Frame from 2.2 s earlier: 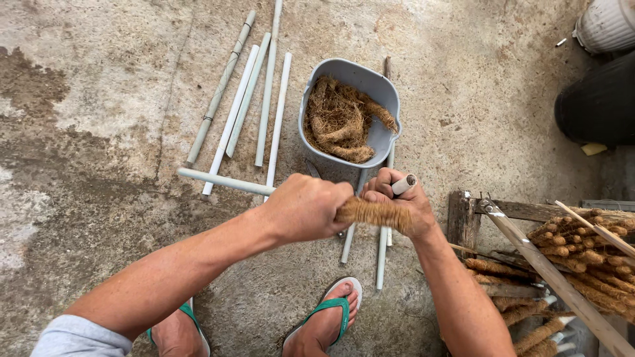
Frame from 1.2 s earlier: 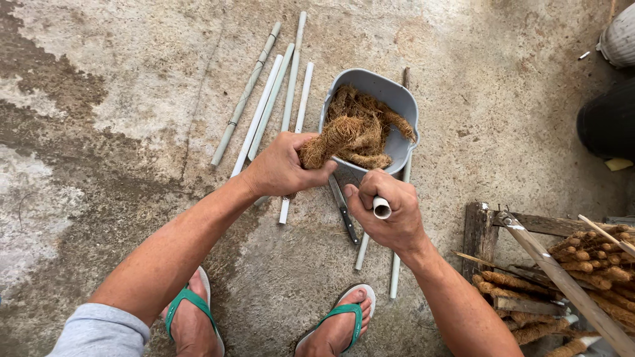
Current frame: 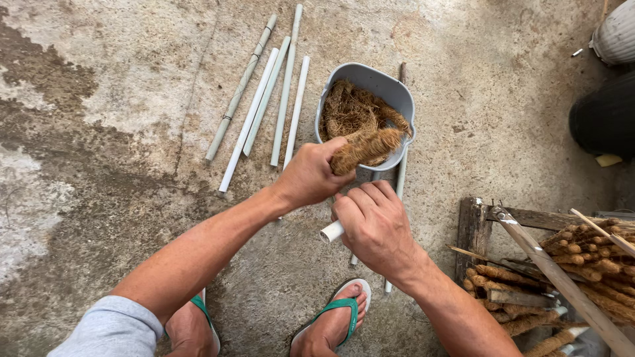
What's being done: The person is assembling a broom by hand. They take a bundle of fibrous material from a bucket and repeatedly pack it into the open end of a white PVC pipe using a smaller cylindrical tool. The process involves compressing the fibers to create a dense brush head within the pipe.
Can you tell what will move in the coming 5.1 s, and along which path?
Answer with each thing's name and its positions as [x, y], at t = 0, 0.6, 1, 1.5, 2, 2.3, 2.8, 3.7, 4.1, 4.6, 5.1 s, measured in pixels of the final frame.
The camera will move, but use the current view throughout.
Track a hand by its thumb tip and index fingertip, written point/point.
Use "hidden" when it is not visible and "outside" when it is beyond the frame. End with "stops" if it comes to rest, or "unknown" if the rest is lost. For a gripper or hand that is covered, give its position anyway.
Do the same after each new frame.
pale PVC pole wrapped with brown coir fiber: [325, 169] [280, 187] [274, 196] [282, 197] [279, 194] [286, 194] [298, 192] [263, 195] [271, 198] [280, 199] [278, 197]
short white PVC tube: [345, 225] [367, 242] [407, 232] [438, 209] [443, 220] [434, 191] [409, 213] [358, 260] [412, 204] [421, 208] [429, 213]
left hand: [358, 171]/[357, 159] [339, 191]/[336, 186] [337, 208]/[333, 208] [343, 219]/[340, 219] [344, 217]/[338, 217] [347, 219]/[341, 219] [351, 202]/[340, 193] [323, 190]/[322, 187] [340, 207]/[334, 208] stops
right hand: [339, 214]/[343, 210] [368, 238]/[370, 231] [387, 225]/[407, 222] [393, 210]/[430, 206] [392, 212]/[430, 212] [391, 195]/[421, 193] [378, 201]/[382, 208] [349, 240]/[359, 242] [374, 196]/[405, 200] [377, 198]/[408, 202] [382, 197]/[415, 203]

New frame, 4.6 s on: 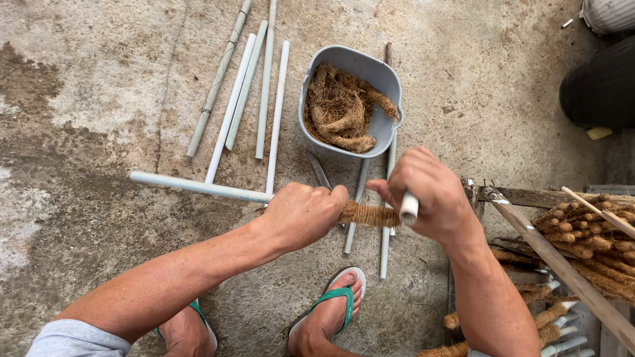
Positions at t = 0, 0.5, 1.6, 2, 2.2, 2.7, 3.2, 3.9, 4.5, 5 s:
pale PVC pole wrapped with brown coir fiber: [266, 197] [263, 196] [309, 166] [295, 150] [300, 150] [305, 156] [316, 153] [318, 171] [325, 181] [326, 166]
short white PVC tube: [410, 202] [418, 207] [383, 192] [349, 209] [353, 205] [354, 167] [357, 172] [368, 179] [373, 189] [371, 178]
left hand: [331, 207]/[325, 205] [330, 206]/[325, 206] [338, 167]/[323, 163] [322, 149]/[310, 140] [326, 151]/[312, 141] [325, 156]/[308, 141] [301, 168]/[291, 112] [308, 166]/[332, 142] [317, 183]/[330, 149] [323, 177]/[321, 131]
right hand: [365, 194]/[396, 197] [370, 193]/[403, 197] [349, 174]/[365, 194] [316, 171]/[339, 196] [316, 167]/[336, 188] [304, 170]/[307, 159] [314, 171]/[314, 161] [323, 179]/[321, 163] [329, 192]/[330, 166] [325, 177]/[326, 162]

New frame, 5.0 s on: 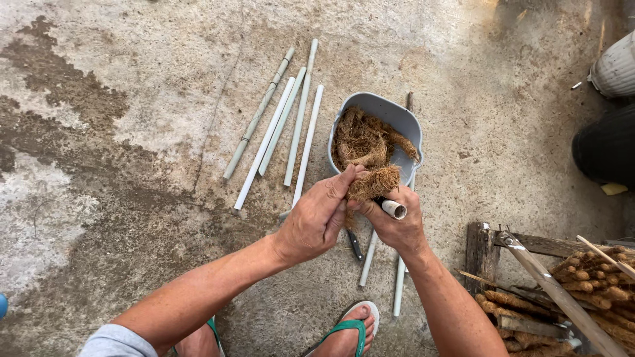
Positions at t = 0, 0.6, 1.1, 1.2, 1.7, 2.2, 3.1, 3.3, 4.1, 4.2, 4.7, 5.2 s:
pale PVC pole wrapped with brown coir fiber: [352, 193] [351, 182] [339, 195] [340, 197] [335, 197] [336, 193] [332, 184] [311, 179] [255, 180] [255, 180] [260, 177] [278, 180]
short white PVC tube: [392, 208] [387, 201] [376, 210] [377, 212] [379, 213] [376, 210] [387, 245] [378, 248] [381, 258] [389, 249] [418, 206] [428, 186]
left hand: [349, 203]/[353, 162] [349, 205]/[343, 161] [343, 226]/[357, 146] [350, 229]/[363, 155] [357, 211]/[360, 189] [355, 208]/[346, 202] [356, 206]/[348, 205] [340, 192]/[329, 194] [311, 188]/[314, 189] [309, 189]/[311, 195] [326, 203]/[321, 204] [336, 210]/[331, 211]
right hand: [350, 204]/[352, 191] [345, 198]/[345, 188] [337, 208]/[337, 196] [338, 210]/[337, 200] [341, 207]/[339, 194] [338, 203]/[339, 193] [367, 218]/[384, 234] [357, 224]/[378, 242] [368, 229]/[383, 243] [374, 221]/[391, 235] [387, 193]/[414, 202] [389, 193]/[419, 200]

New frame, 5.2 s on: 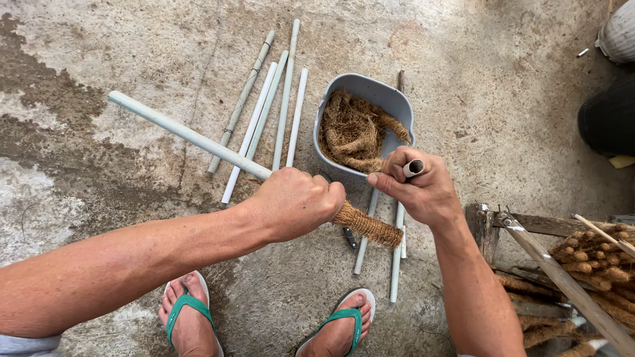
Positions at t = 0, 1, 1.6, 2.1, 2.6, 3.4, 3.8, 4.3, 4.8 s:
pale PVC pole wrapped with brown coir fiber: [258, 171] [269, 167] [238, 154] [247, 164] [271, 173] [249, 160] [247, 171] [265, 175] [288, 181]
short white PVC tube: [412, 170] [344, 224] [357, 245] [410, 199] [407, 161] [334, 243] [389, 211] [413, 178] [374, 205]
left hand: [319, 198]/[314, 200] [309, 173]/[306, 176] [304, 158]/[302, 160] [316, 189]/[310, 191] [332, 199]/[325, 202] [298, 158]/[297, 163] [309, 178]/[308, 183] [325, 199]/[318, 200] [335, 188]/[328, 195]
right hand: [372, 179]/[403, 184] [324, 213]/[338, 224] [343, 224]/[353, 226] [375, 182]/[403, 194] [371, 170]/[397, 175] [319, 233]/[332, 235] [358, 195]/[380, 204] [373, 178]/[400, 185] [365, 171]/[361, 181]

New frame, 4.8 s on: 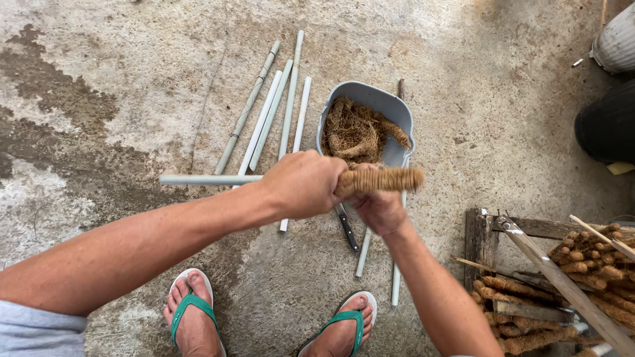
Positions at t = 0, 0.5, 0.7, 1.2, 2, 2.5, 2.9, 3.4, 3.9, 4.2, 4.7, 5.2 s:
pale PVC pole wrapped with brown coir fiber: [290, 180] [276, 165] [251, 165] [251, 174] [276, 177] [268, 162] [253, 171] [263, 177] [289, 176] [291, 161] [255, 164] [257, 176]
short white PVC tube: [372, 203] [337, 228] [337, 246] [386, 210] [378, 170] [335, 229] [353, 236] [394, 173] [392, 161] [365, 191] [338, 244] [382, 196]
left hand: [335, 188]/[328, 194] [308, 171]/[300, 178] [296, 159]/[295, 162] [298, 175]/[301, 186] [334, 180]/[326, 188] [305, 164]/[304, 168] [298, 168]/[302, 178] [324, 193]/[321, 195] [338, 181]/[332, 187] [321, 169]/[314, 174] [297, 159]/[298, 167] [310, 186]/[311, 194]
right hand: [363, 171]/[361, 181] [314, 220]/[333, 227] [319, 234]/[335, 240] [354, 189]/[379, 198] [355, 175]/[369, 183] [314, 223]/[332, 230] [336, 207]/[349, 221] [361, 163]/[386, 169] [370, 165]/[381, 175] [340, 186]/[351, 201] [327, 233]/[336, 231] [351, 178]/[376, 188]

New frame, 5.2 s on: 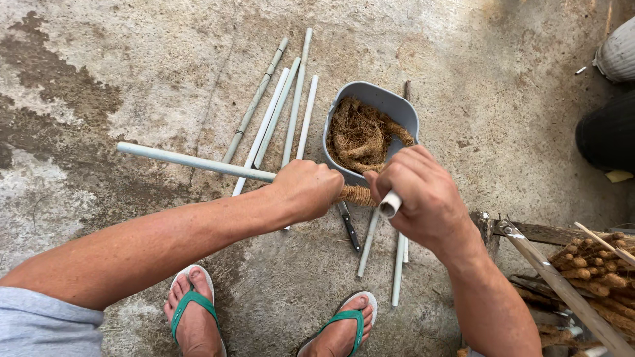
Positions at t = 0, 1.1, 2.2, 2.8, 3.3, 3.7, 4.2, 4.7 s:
pale PVC pole wrapped with brown coir fiber: [262, 176] [279, 166] [271, 177] [315, 158] [302, 148] stops
short white PVC tube: [394, 200] [343, 223] [398, 183] [387, 164] [333, 174] [329, 176] [326, 173] [335, 168]
left hand: [316, 187]/[316, 195] [316, 168]/[312, 173] [336, 199]/[332, 199] [353, 154]/[343, 156] [322, 147]/[316, 149] [323, 150]/[313, 141] [323, 157]/[307, 146] [296, 170]/[311, 117]
right hand: [363, 182]/[388, 192] [322, 215]/[338, 221] [368, 180]/[390, 183] [355, 154]/[366, 169] [301, 164]/[319, 169] [296, 156]/[317, 115] [290, 162]/[307, 163] [302, 152]/[316, 162]

